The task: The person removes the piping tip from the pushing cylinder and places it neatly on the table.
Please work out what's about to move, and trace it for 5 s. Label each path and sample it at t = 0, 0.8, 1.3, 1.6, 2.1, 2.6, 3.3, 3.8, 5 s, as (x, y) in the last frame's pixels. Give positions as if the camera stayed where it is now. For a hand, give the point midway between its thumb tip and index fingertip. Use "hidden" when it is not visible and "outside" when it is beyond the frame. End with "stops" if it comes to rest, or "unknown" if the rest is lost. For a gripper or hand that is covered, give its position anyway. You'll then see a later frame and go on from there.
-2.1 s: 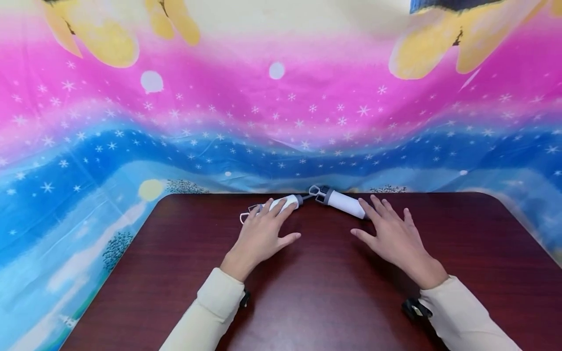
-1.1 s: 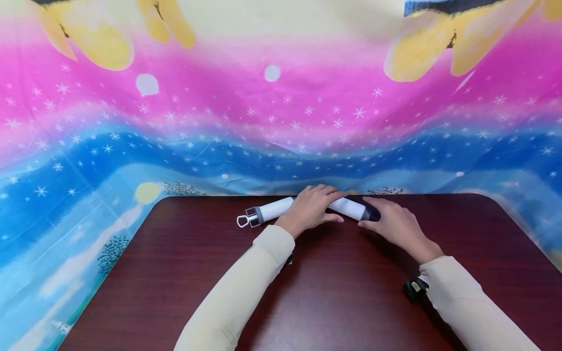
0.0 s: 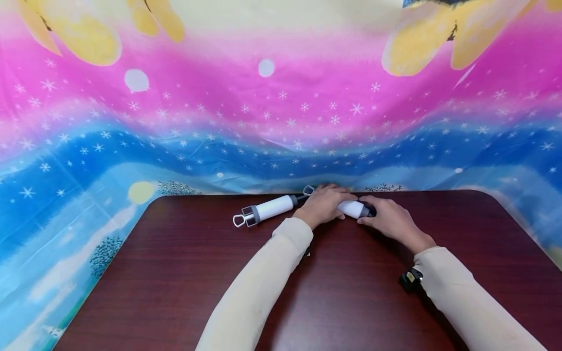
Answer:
white piping cylinder with plunger: (345, 207) (344, 205) (347, 205) (345, 205) (334, 207) (317, 211) (298, 213) (296, 215) (294, 217)
gray screw ring: (365, 211) (366, 209) (371, 209) (372, 210) (362, 211) (349, 212) (331, 212) (328, 213) (326, 214)
long gray piping tip: (372, 213) (374, 211) (379, 211) (380, 211) (373, 214) (360, 214) (344, 213) stops
left hand: (355, 208) (356, 206) (360, 205) (361, 206) (350, 208) (335, 212) (317, 215) (314, 217) (312, 216)
right hand: (362, 210) (365, 209) (370, 207) (370, 207) (361, 209) (348, 211) (331, 212) stops

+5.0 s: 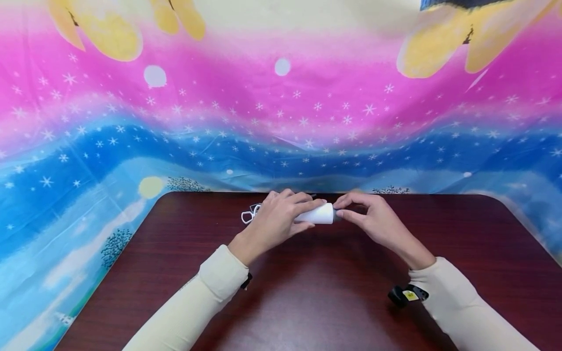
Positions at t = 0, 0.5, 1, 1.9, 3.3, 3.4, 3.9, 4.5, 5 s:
white piping cylinder with plunger: (306, 214) (305, 213) (306, 213) (308, 214) (309, 216) (309, 215) (309, 215) (305, 215) (295, 221)
left hand: (322, 214) (322, 214) (323, 214) (325, 216) (324, 218) (325, 219) (325, 218) (320, 218) (309, 224)

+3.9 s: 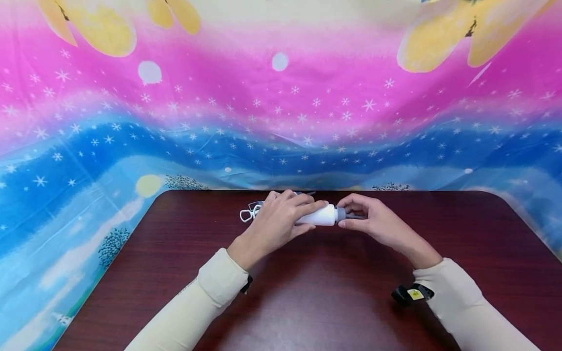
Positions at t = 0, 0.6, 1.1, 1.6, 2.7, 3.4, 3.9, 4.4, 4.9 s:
white piping cylinder with plunger: (306, 215) (303, 215) (292, 222) (279, 244) (273, 262) (273, 261) (281, 262) stops
gray screw ring: (340, 214) (342, 212) (345, 213) (350, 217) (358, 222) (356, 222) (356, 222) (354, 222) (347, 226)
long gray piping tip: (354, 215) (354, 211) (355, 213) (360, 217) (369, 223) (367, 222) (367, 222) (365, 223) (359, 226)
left hand: (324, 216) (319, 216) (308, 223) (296, 246) (289, 264) (289, 263) (292, 262) (303, 247) (322, 237)
right hand: (341, 216) (343, 214) (346, 215) (351, 218) (359, 224) (356, 224) (357, 223) (355, 223) (348, 227)

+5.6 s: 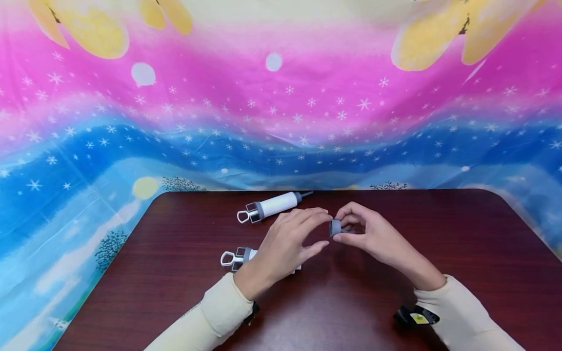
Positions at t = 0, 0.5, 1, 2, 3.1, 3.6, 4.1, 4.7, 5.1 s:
gray screw ring: (335, 228) (331, 229) (330, 228) (327, 222) (326, 221) (326, 224) stops
left hand: (334, 232) (334, 231) (335, 231) (332, 222) (331, 220) (332, 223) stops

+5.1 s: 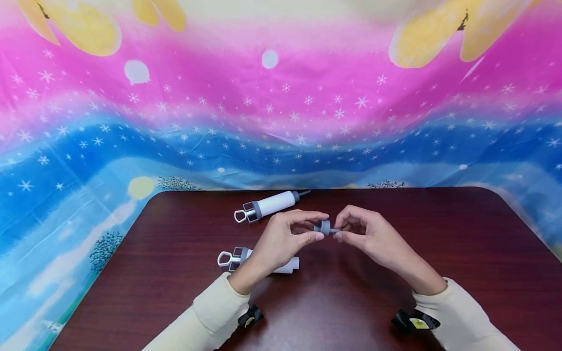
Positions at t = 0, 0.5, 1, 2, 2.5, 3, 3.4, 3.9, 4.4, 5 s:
gray screw ring: (325, 226) (323, 226) (324, 226) (329, 224) (335, 226) (344, 228) (349, 232) (361, 244) (373, 255) (383, 263)
long gray piping tip: (334, 230) (332, 230) (332, 229) (318, 229) (317, 230) (317, 231) (317, 234) (317, 239) (319, 242) (319, 245)
left hand: (329, 227) (325, 225) (327, 226) (324, 225) (319, 229) (319, 232) (320, 235) (319, 240) (320, 244) (321, 247)
right hand: (338, 233) (334, 231) (329, 228) (331, 226) (339, 228) (348, 230) (353, 233) (364, 244) (375, 254) (385, 264)

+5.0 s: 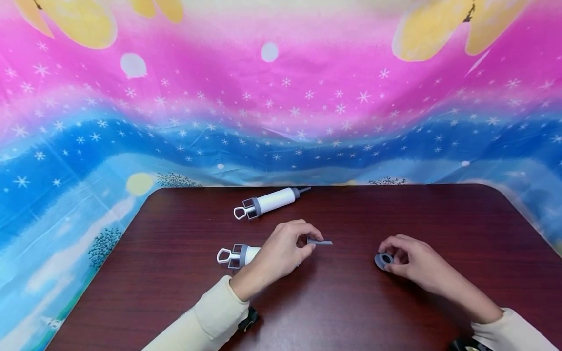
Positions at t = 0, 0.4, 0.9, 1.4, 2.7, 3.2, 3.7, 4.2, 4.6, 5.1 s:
long gray piping tip: (320, 243) (319, 244) (323, 245) (333, 254) (360, 266) stops
left hand: (322, 244) (321, 245) (324, 247) (334, 257) (356, 268) stops

